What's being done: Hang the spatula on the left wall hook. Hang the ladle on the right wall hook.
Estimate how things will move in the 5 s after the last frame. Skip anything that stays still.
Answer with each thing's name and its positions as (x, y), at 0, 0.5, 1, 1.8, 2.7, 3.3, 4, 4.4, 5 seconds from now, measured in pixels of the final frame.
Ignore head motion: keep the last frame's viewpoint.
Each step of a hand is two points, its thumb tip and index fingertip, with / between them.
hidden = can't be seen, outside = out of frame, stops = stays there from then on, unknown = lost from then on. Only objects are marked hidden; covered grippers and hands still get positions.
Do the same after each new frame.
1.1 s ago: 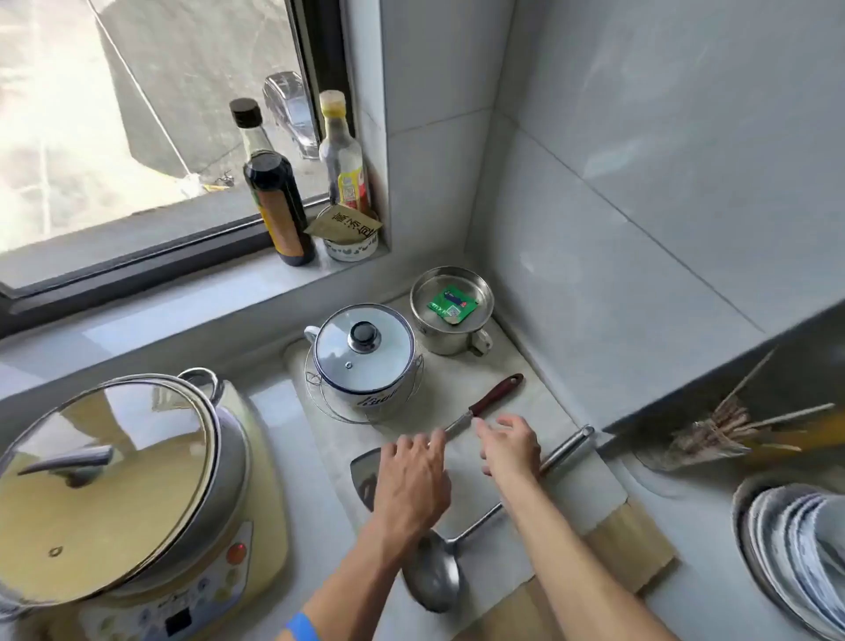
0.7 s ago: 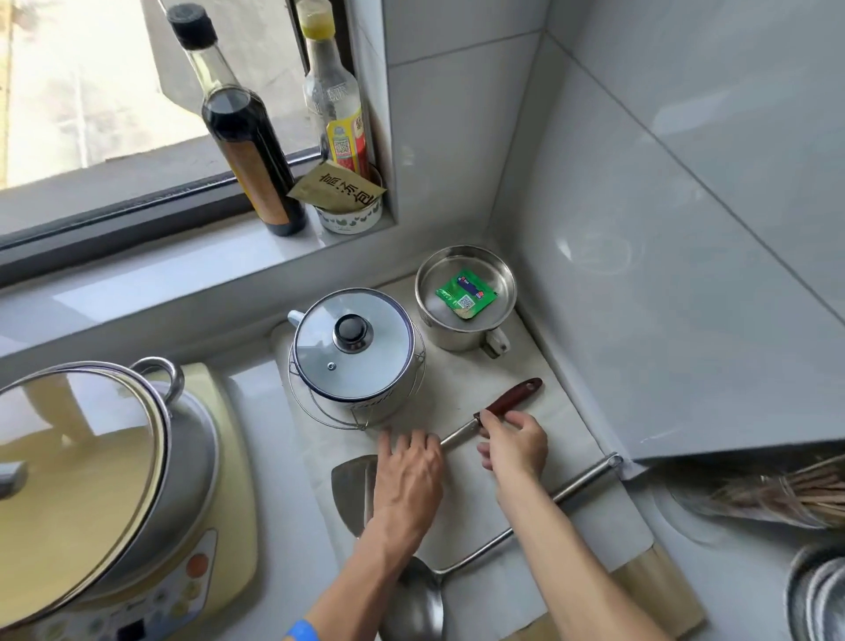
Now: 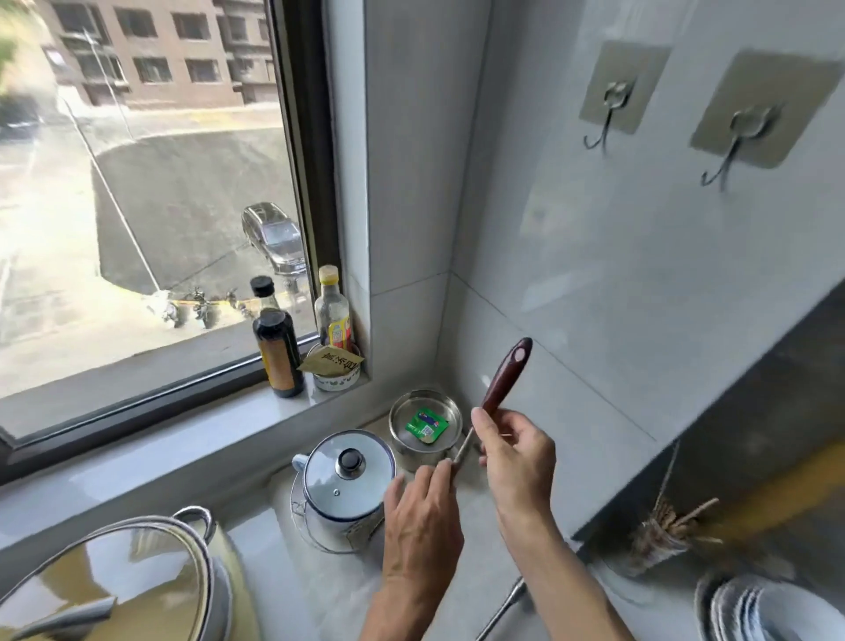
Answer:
metal spatula with dark red handle: (463, 447) (524, 268) (532, 266) (548, 258) stops
stainless steel ladle: (503, 608) hidden hidden hidden (472, 610) (618, 367) (620, 347) (622, 343) (636, 317)
left hand: (445, 491)/(454, 469) (502, 314)/(515, 308) (516, 305)/(525, 302) (535, 318)/(529, 298) (454, 632)/(451, 638) (597, 429)/(590, 429) (601, 406)/(596, 403) (609, 393)/(605, 384) (606, 390)/(611, 379)
right hand: (480, 402)/(476, 415) (544, 202)/(536, 228) (547, 208)/(543, 227) (564, 264)/(573, 255) (519, 581)/(518, 590) (646, 306)/(640, 318) (645, 300)/(638, 306) (636, 298)/(644, 302) (644, 333)/(642, 323)

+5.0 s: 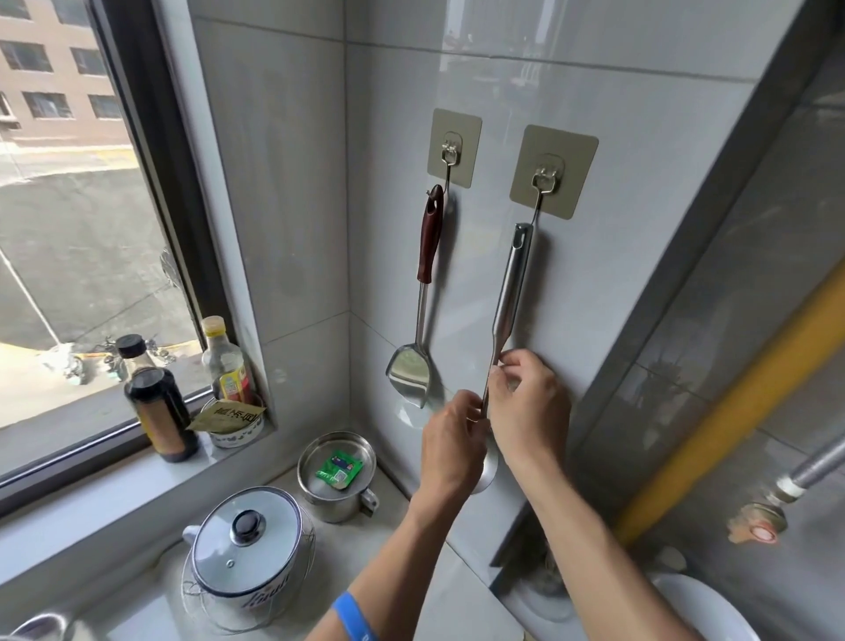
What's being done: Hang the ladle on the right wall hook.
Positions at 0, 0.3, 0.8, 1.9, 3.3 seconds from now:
left hand: (482, 424)/(485, 413) (457, 442)/(452, 428) (446, 465)/(424, 434) (396, 409)/(412, 387) (401, 430)/(394, 411)
right hand: (501, 369)/(501, 359) (493, 433)/(499, 429) (485, 457)/(489, 491) (427, 355)/(419, 324) (462, 431)/(445, 417)

